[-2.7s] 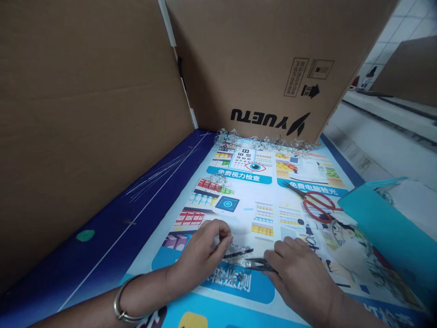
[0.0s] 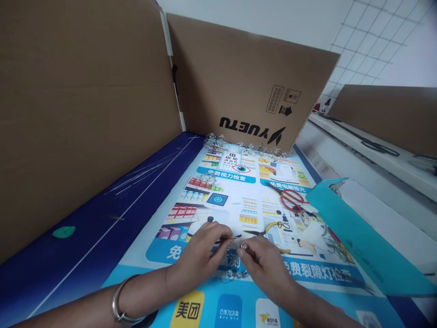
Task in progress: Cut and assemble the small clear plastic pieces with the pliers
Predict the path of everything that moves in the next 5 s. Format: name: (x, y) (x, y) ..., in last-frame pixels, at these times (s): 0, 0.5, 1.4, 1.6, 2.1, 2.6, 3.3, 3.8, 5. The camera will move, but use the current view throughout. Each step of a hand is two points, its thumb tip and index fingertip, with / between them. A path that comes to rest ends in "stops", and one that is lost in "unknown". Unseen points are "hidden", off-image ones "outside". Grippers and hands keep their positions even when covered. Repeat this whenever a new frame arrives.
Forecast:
left hand: (228, 239)/(232, 241) (232, 249)/(236, 253) (230, 246)/(234, 248) (232, 249)/(236, 252) (229, 243)/(232, 241) (229, 245)/(234, 244) (230, 246)/(234, 246) (231, 247)/(234, 250) (227, 248)/(235, 253)
right hand: (242, 250)/(246, 259) (240, 252)/(254, 263) (243, 250)/(241, 253) (245, 252)/(244, 257) (248, 254)/(251, 251) (249, 250)/(248, 254) (246, 251)/(245, 255) (244, 250)/(243, 256) (238, 253)/(235, 252)

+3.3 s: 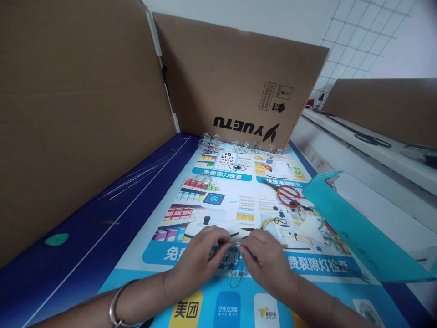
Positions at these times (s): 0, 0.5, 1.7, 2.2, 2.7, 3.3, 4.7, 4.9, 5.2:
small clear wire-like piece: (236, 242) (235, 243) (233, 244) (234, 241) (234, 244) (238, 245) (228, 233) stops
left hand: (226, 243)/(230, 243) (228, 244)/(230, 247) (223, 246)/(231, 250) (225, 248)/(231, 255) (225, 247)/(232, 253) (227, 251)/(236, 255) (218, 236)/(226, 236) (219, 236)/(227, 239) (219, 238)/(228, 240)
right hand: (243, 247)/(243, 252) (241, 247)/(240, 253) (236, 250)/(233, 249) (239, 249)/(233, 246) (241, 250)/(239, 252) (243, 254)/(240, 255) (266, 234)/(265, 229) (266, 233)/(264, 228) (263, 236)/(260, 232)

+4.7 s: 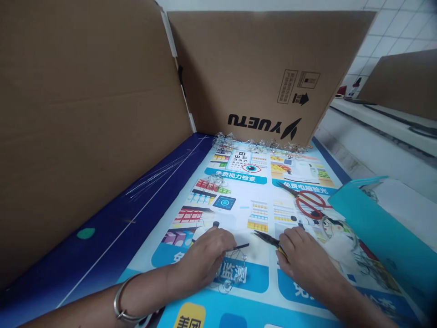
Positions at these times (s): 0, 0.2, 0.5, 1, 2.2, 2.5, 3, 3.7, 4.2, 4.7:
yellow-handled pliers: (276, 242) (276, 242) (272, 248) (266, 251) (256, 253) (256, 254) (256, 254) (260, 260) (260, 264) (263, 254)
small clear wire-like piece: (236, 247) (236, 248) (237, 251) (236, 248) (236, 248) (236, 249) (237, 251) (237, 256) (236, 259) (237, 249)
left hand: (224, 249)/(233, 251) (225, 250)/(234, 255) (225, 253)/(234, 257) (223, 254)/(235, 259) (227, 254)/(237, 254) (227, 255)/(239, 256) (227, 257)/(237, 263) (229, 265)/(234, 271) (230, 272)/(229, 279) (226, 262)/(227, 270)
right hand: (280, 250)/(280, 244) (280, 249)/(279, 242) (276, 253)/(273, 247) (264, 260)/(265, 253) (256, 259)/(261, 257) (256, 259)/(263, 259) (258, 260)/(264, 262) (258, 264)/(270, 271) (258, 269)/(275, 279) (263, 257)/(270, 268)

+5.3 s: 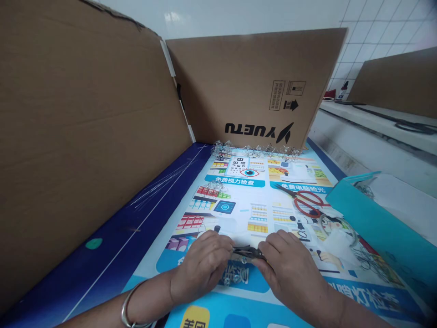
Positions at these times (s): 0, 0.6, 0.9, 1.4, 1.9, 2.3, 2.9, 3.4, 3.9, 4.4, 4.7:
left hand: (225, 256)/(231, 261) (228, 256)/(233, 260) (229, 259)/(233, 264) (230, 267)/(232, 273) (226, 246)/(232, 244) (227, 246)/(233, 248) stops
right hand: (257, 259)/(262, 260) (258, 260)/(264, 264) (258, 260)/(267, 266) (257, 261)/(270, 273) (259, 253)/(263, 257) stops

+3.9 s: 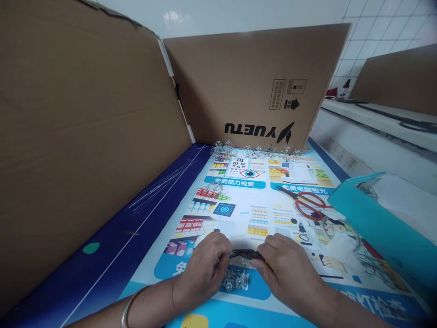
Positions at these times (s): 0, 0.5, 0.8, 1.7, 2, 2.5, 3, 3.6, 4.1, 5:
left hand: (227, 253)/(230, 258) (226, 253)/(231, 256) (226, 253)/(231, 257) (226, 254)/(229, 263) (225, 261)/(231, 270) (228, 268)/(232, 273) (230, 254)/(234, 258) (230, 251)/(235, 250) (229, 243)/(228, 241) (223, 241)/(224, 241)
right hand: (256, 260)/(262, 264) (257, 259)/(261, 262) (257, 260)/(262, 263) (255, 261)/(263, 268) (254, 261)/(265, 272) (254, 261)/(267, 273) (256, 256)/(263, 263) (253, 262)/(261, 259) (256, 255)/(262, 258) (249, 253)/(256, 258)

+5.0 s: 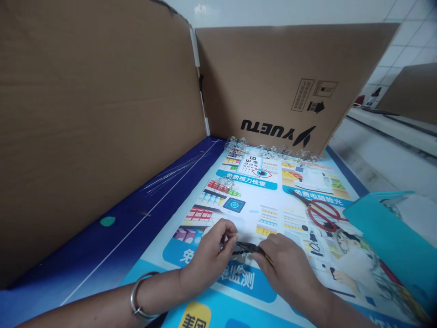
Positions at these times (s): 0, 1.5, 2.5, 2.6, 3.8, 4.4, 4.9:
yellow-handled pliers: (258, 250) (272, 241) stops
small clear wire-like piece: (236, 244) (237, 252) stops
left hand: (233, 236)/(234, 237) (230, 240)/(232, 241) (230, 246)/(231, 246) (231, 246)/(232, 246) (229, 255)/(234, 257) (230, 249)/(232, 255) (232, 247)/(233, 253)
right hand: (258, 253)/(263, 260) (248, 272)/(242, 269) (253, 276)/(244, 271) stops

